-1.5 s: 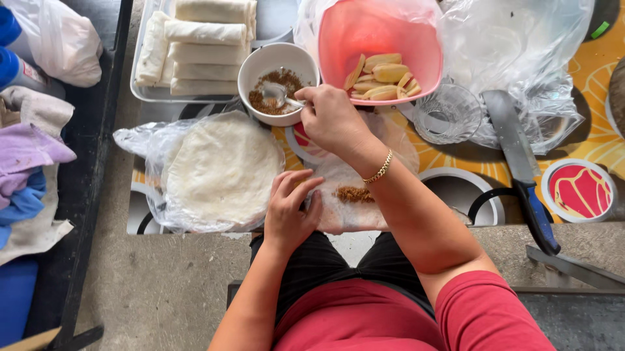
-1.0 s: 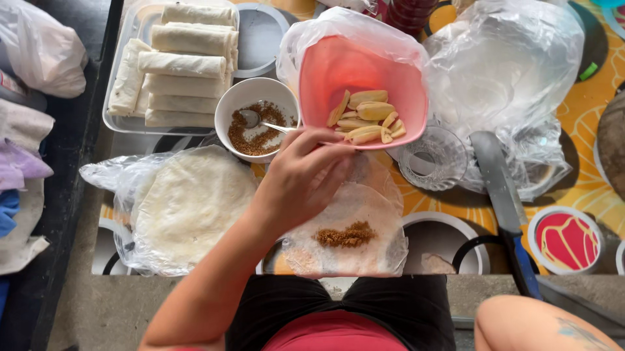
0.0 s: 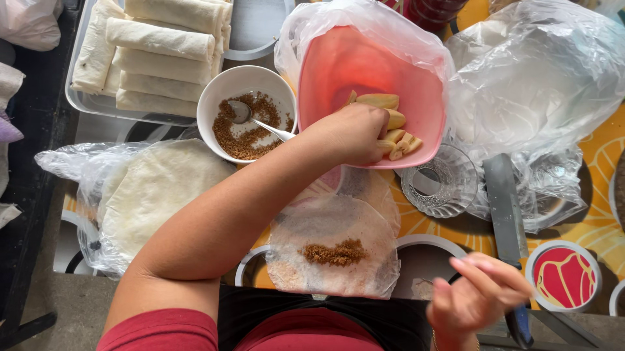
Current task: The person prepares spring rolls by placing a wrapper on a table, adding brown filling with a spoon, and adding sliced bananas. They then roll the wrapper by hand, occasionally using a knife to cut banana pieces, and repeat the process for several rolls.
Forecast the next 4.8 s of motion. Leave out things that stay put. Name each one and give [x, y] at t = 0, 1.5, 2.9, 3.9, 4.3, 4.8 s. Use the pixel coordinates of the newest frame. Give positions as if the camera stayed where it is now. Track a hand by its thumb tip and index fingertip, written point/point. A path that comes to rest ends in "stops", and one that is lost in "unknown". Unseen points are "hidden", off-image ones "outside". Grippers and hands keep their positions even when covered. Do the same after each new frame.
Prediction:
long banana slice: [376, 144] [316, 269] [314, 257] [315, 250] stops
small banana piece: hidden hidden [406, 137] [354, 249] stops
left hand: [385, 147]/[377, 143] [301, 285]/[316, 269] [309, 270]/[311, 241] [309, 262]/[312, 238] stops
right hand: [442, 275]/[460, 262] [428, 250]/[428, 251] [409, 138]/[404, 126] [381, 236]/[387, 223] [413, 144]/[389, 144] [405, 142]/[394, 144]

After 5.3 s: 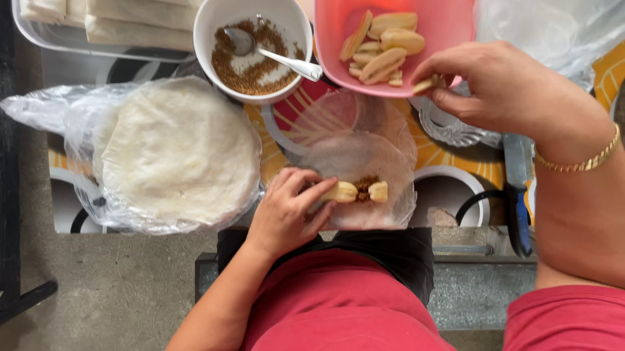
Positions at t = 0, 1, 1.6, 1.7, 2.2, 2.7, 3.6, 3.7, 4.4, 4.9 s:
thin spring roll wrapper with brown filling: [357, 177] [357, 177] [357, 177] [357, 177] [357, 177] [352, 192] [347, 193] [346, 195] [351, 189] [350, 189]
long banana slice: [337, 192] [335, 211] [334, 210] [335, 208] [339, 210] [331, 216] hidden hidden hidden hidden
small banana piece: [378, 192] [363, 213] [367, 209] [370, 209] [369, 209] [365, 214] hidden hidden hidden hidden
small banana piece: [426, 85] hidden hidden hidden [388, 211] [385, 213] hidden hidden hidden hidden
left hand: [331, 207]/[333, 182] [333, 224]/[337, 207] [346, 232]/[365, 217] [345, 231]/[364, 217] [339, 222]/[350, 206] [302, 258]/[316, 247] [307, 215]/[311, 199] [324, 231]/[338, 213] [342, 236]/[339, 225] [344, 233]/[344, 214]
right hand: [431, 94]/[414, 78] [367, 228]/[368, 217] [386, 222]/[373, 213] [386, 219]/[382, 211] [380, 219]/[380, 211] [410, 229]/[409, 220] [384, 210]/[387, 202] [362, 231]/[362, 222] [353, 238]/[358, 231] [360, 217]/[365, 210]

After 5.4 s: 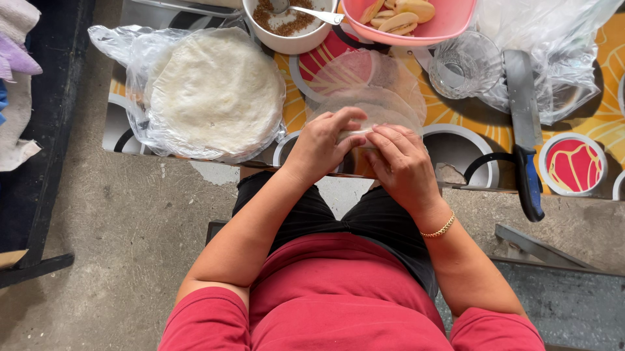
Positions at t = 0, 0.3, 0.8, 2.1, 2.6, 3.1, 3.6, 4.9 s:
thin spring roll wrapper with brown filling: [365, 131] [366, 128] [370, 109] [367, 96] [377, 110] [386, 104] [381, 105] [374, 120]
left hand: [361, 137]/[361, 119] [351, 146]/[362, 126] [359, 119]/[362, 100] [317, 116]/[320, 110] [337, 125]/[352, 110] [402, 141]/[406, 105] [362, 129]/[375, 91] [342, 131]/[355, 108]
right hand: [370, 153]/[371, 135] [371, 145]/[370, 126] [381, 113]/[380, 106] [327, 108]/[330, 99] [401, 126]/[404, 109] [422, 116]/[422, 115] [404, 122]/[406, 113] [396, 135]/[393, 117]

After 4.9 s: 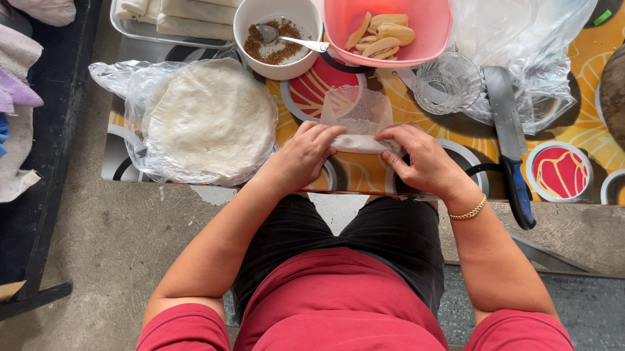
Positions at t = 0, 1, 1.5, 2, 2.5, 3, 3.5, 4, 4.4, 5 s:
thin spring roll wrapper with brown filling: [361, 141] [359, 144] [361, 142] [360, 134] [359, 124] [368, 142] [362, 146] [360, 148] [347, 147] [359, 149]
left hand: [331, 153]/[342, 131] [334, 162]/[343, 133] [333, 152]/[345, 134] [325, 143]/[347, 124] [332, 120]/[343, 109] [349, 157]/[360, 128] [374, 172]/[377, 140] [342, 164]/[346, 138] [336, 167]/[342, 143] [334, 167]/[343, 140]
right hand: [383, 155]/[379, 138] [382, 163]/[380, 142] [384, 156]/[380, 138] [389, 139]/[381, 130] [392, 118]/[384, 112] [382, 158]/[382, 135] [417, 104]/[431, 81] [370, 158]/[379, 110] [332, 164]/[326, 102] [377, 165]/[380, 125]

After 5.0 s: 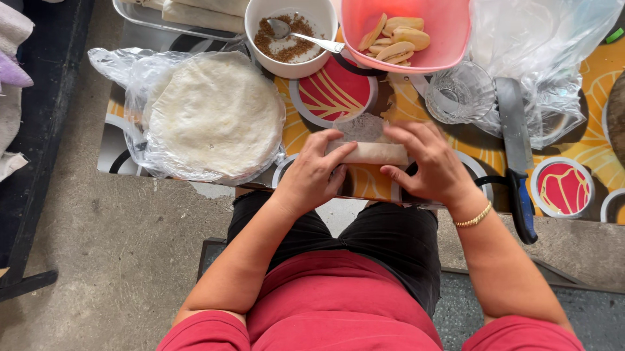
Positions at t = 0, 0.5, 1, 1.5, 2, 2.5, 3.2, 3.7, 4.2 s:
thin spring roll wrapper with brown filling: [369, 153] [371, 148] [374, 136] [372, 135] [374, 124] [363, 131] outside outside hidden
left hand: [343, 170]/[353, 143] [344, 146]/[346, 136] [349, 146]/[362, 125] [353, 133]/[357, 123] [358, 137]/[365, 122] [356, 140]/[355, 121] outside outside outside
right hand: [386, 170]/[391, 130] [400, 149]/[401, 142] [384, 150]/[384, 130] [388, 136]/[385, 125] [382, 142]/[382, 128] [387, 138]/[395, 121] [367, 160]/[369, 151] [364, 164]/[369, 153] [362, 149]/[367, 139]

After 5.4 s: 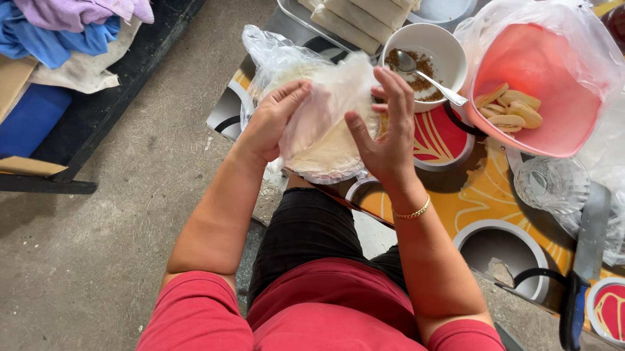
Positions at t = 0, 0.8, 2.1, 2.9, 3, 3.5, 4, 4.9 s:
stack of round wrappers on plastic bag: [317, 125] [317, 125] [334, 143] [324, 114] [323, 113] [340, 111] [333, 128] [333, 128]
thin plain spring roll wrapper: [322, 117] [132, 126] [224, 158] [267, 169] [287, 176] [252, 198] [357, 223] [454, 195]
crumpled clear plastic sheet: [353, 80] [348, 172] [204, 97] [250, 89] [271, 104] [262, 128] stops
left hand: [303, 87]/[316, 87] [64, 113]/[90, 93] [215, 132]/[180, 103] [250, 116]/[273, 112] [258, 113]/[297, 117] [236, 161]/[225, 135] [336, 210]/[335, 173] [400, 168]/[414, 162]
right hand: [348, 111]/[378, 68] [406, 168]/[405, 159] [367, 134]/[364, 117] [293, 92]/[300, 81] [289, 110]/[291, 96] [289, 128]/[297, 102] [364, 237]/[365, 225] [459, 257]/[455, 243]

